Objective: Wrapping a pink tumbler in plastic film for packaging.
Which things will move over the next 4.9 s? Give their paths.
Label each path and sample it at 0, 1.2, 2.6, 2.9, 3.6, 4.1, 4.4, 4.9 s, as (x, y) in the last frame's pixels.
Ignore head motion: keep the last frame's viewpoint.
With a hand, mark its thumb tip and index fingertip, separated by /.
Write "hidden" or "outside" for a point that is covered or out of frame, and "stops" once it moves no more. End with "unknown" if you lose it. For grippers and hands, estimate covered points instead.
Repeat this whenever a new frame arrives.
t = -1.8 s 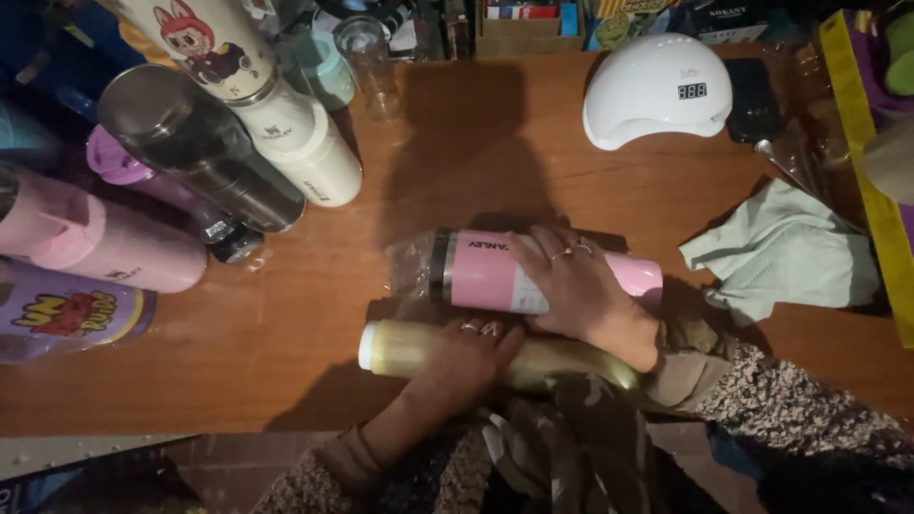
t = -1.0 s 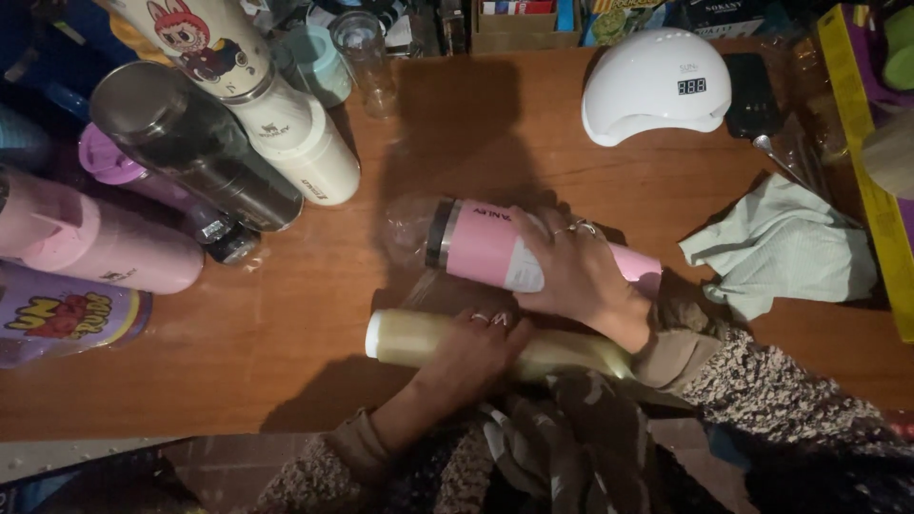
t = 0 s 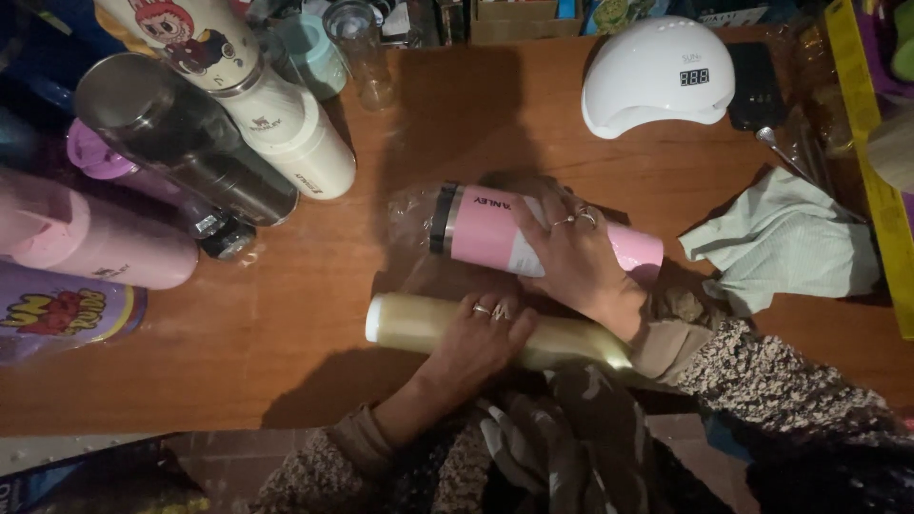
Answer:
pink Stanley tumbler with black handle: (544, 240) (544, 229) (543, 270) stops
roll of plastic film: (526, 338) (541, 342) (538, 353) (540, 352) (541, 356) (541, 354) (535, 352) (533, 358)
left hand: (520, 323)/(531, 311) (519, 323)/(521, 317) (519, 337)/(538, 320) (525, 335)/(535, 318) (522, 336)/(529, 324) (527, 329)/(532, 319) (525, 333)/(535, 314) (521, 352)/(529, 331)
right hand: (526, 270)/(509, 190) (531, 245)/(533, 200) (545, 289)/(515, 247) (539, 288)/(547, 174) (512, 217)/(536, 204) (524, 290)/(520, 190) (572, 316)/(518, 268) (560, 299)/(511, 284)

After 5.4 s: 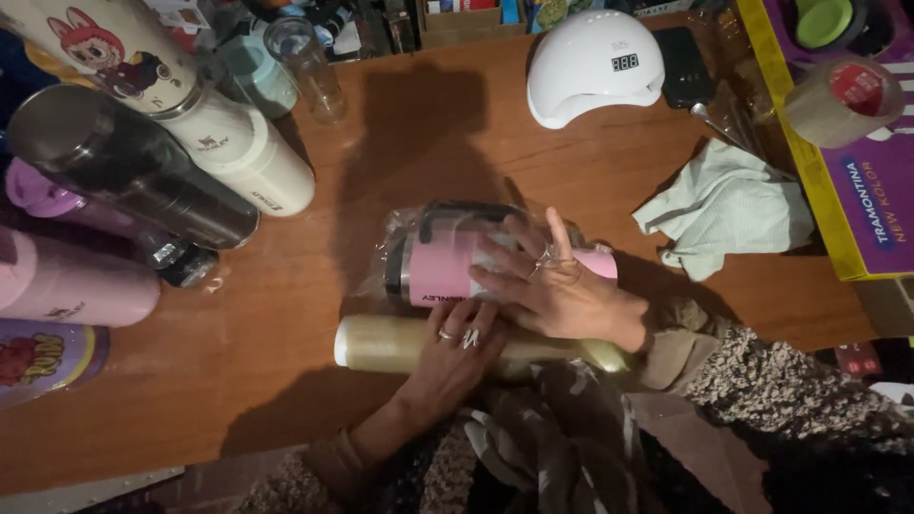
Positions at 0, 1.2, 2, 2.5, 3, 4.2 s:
pink Stanley tumbler with black handle: (501, 268) (505, 260) (504, 263) (507, 252) (505, 235) (504, 237)
left hand: (503, 335)/(503, 328) (501, 326)/(502, 318) (496, 338)/(504, 315) (495, 341)/(505, 306) (499, 328)/(501, 318) (517, 333)/(505, 301)
right hand: (512, 312)/(474, 279) (483, 276)/(482, 182) (483, 206)/(496, 194) (490, 195)/(509, 184) (484, 189)/(501, 161) (631, 201)/(632, 174)

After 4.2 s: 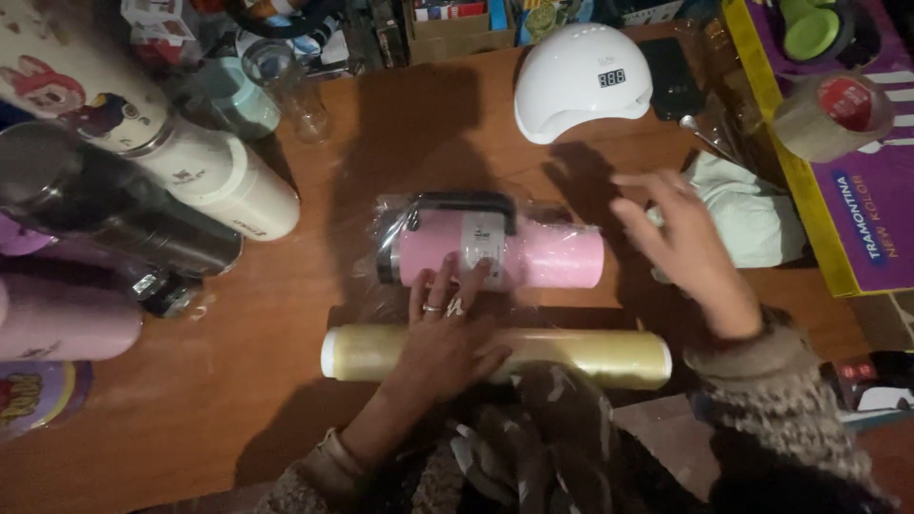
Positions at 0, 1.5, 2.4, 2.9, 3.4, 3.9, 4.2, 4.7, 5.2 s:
left hand: (507, 347)/(494, 315) (505, 342)/(492, 323) (504, 344)/(483, 332) (508, 346)/(488, 329) (511, 347)/(486, 331) (485, 355)/(488, 325) (479, 346)/(489, 310) (480, 342)/(487, 312) (481, 350)/(488, 315)
right hand: (617, 211)/(617, 183) (675, 335)/(660, 326) (599, 275)/(557, 238) (529, 288)/(531, 180) (490, 227)/(483, 193) (488, 226)/(486, 192) (483, 219)/(481, 189) (482, 248)/(471, 217) (476, 254)/(475, 213)

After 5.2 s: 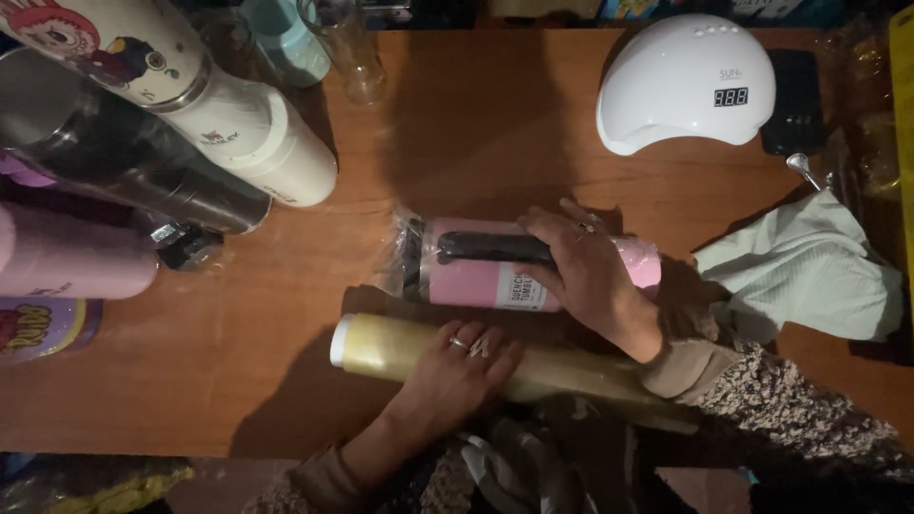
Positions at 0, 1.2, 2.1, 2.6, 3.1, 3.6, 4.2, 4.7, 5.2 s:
pink Stanley tumbler with black handle: (530, 266) (528, 278) (525, 272) (522, 259) (521, 265) (527, 255) (524, 240) (524, 233) (523, 243)
roll of plastic film: (523, 371) (521, 386) (519, 370) (517, 355) (516, 354) (518, 358) (518, 350) (520, 332) (517, 370)
left hand: (500, 370)/(515, 336) (501, 382)/(519, 351) (503, 358)/(512, 329) (495, 386)/(504, 321) (509, 395)/(513, 315) (502, 266)/(516, 259) (488, 264)/(518, 225) (486, 261)/(521, 219) (502, 262)/(514, 229)
right hand: (518, 269)/(527, 223) (519, 297)/(519, 268) (510, 280)/(505, 225) (559, 310)/(569, 237) (616, 398)/(590, 331) (611, 396)/(591, 348) (610, 386)/(595, 331) (599, 383)/(597, 322) (597, 386)/(584, 357)

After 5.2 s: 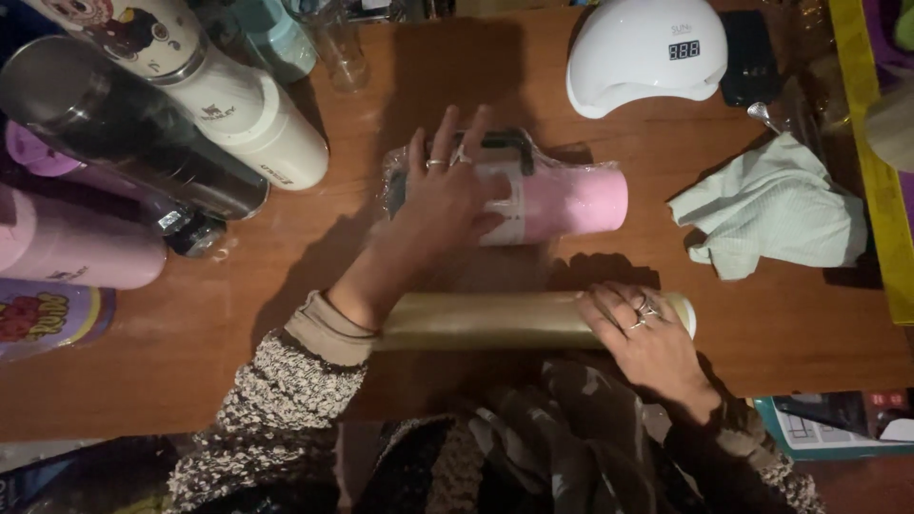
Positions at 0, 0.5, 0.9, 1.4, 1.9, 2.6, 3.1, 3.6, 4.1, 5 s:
pink Stanley tumbler with black handle: (510, 201) (511, 220) (510, 232) (509, 219) (511, 224) (511, 219) stops
roll of plastic film: (516, 321) (516, 321) (519, 319) (514, 300) (516, 307) (516, 304) (519, 313) (522, 319) (527, 329) (531, 330)
left hand: (492, 222)/(499, 188) (490, 248)/(504, 162) (500, 232)/(504, 217) (497, 250)/(505, 232) (518, 286)/(520, 214) (486, 243)/(530, 208) (477, 266)/(527, 207) (480, 271)/(527, 208) (481, 272)/(528, 208) (486, 251)/(529, 199)
right hand: (592, 327)/(577, 302) (594, 327)/(580, 301) (595, 330)/(583, 307) (594, 321)/(577, 297) (587, 340)/(585, 318) (563, 312)/(554, 274) (565, 313)/(555, 292) (564, 325)/(550, 303) (580, 337)/(549, 320) (569, 355)/(563, 331)

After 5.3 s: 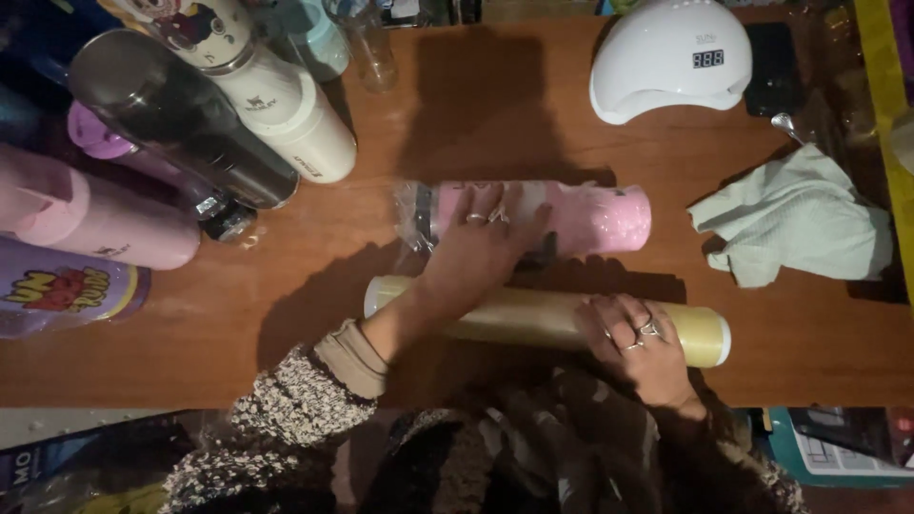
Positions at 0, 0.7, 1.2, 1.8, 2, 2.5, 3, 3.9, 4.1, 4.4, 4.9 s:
pink Stanley tumbler with black handle: (531, 218) (533, 182) (537, 184) (536, 184) (535, 188) (539, 197) (537, 187) (542, 177) stops
roll of plastic film: (547, 318) (541, 291) (542, 303) (544, 320) (557, 324) (560, 327) (557, 324) (563, 326) (563, 329) (556, 348) (573, 383)
left hand: (511, 239)/(553, 204) (517, 206)/(545, 161) (552, 231)/(545, 162) (555, 230)/(547, 160) (558, 239)/(546, 174) (545, 262)/(561, 208) (551, 263)/(561, 198) (547, 257)/(550, 177) stops
right hand: (587, 340)/(585, 323) (561, 312)/(569, 279) (549, 339)/(533, 267) (553, 321)/(546, 293) (566, 328)/(556, 305) (579, 338)/(560, 311) (575, 342)/(554, 315) (554, 346)/(555, 299) (574, 319)/(552, 295) (522, 343)/(532, 318) (553, 364)/(532, 346)

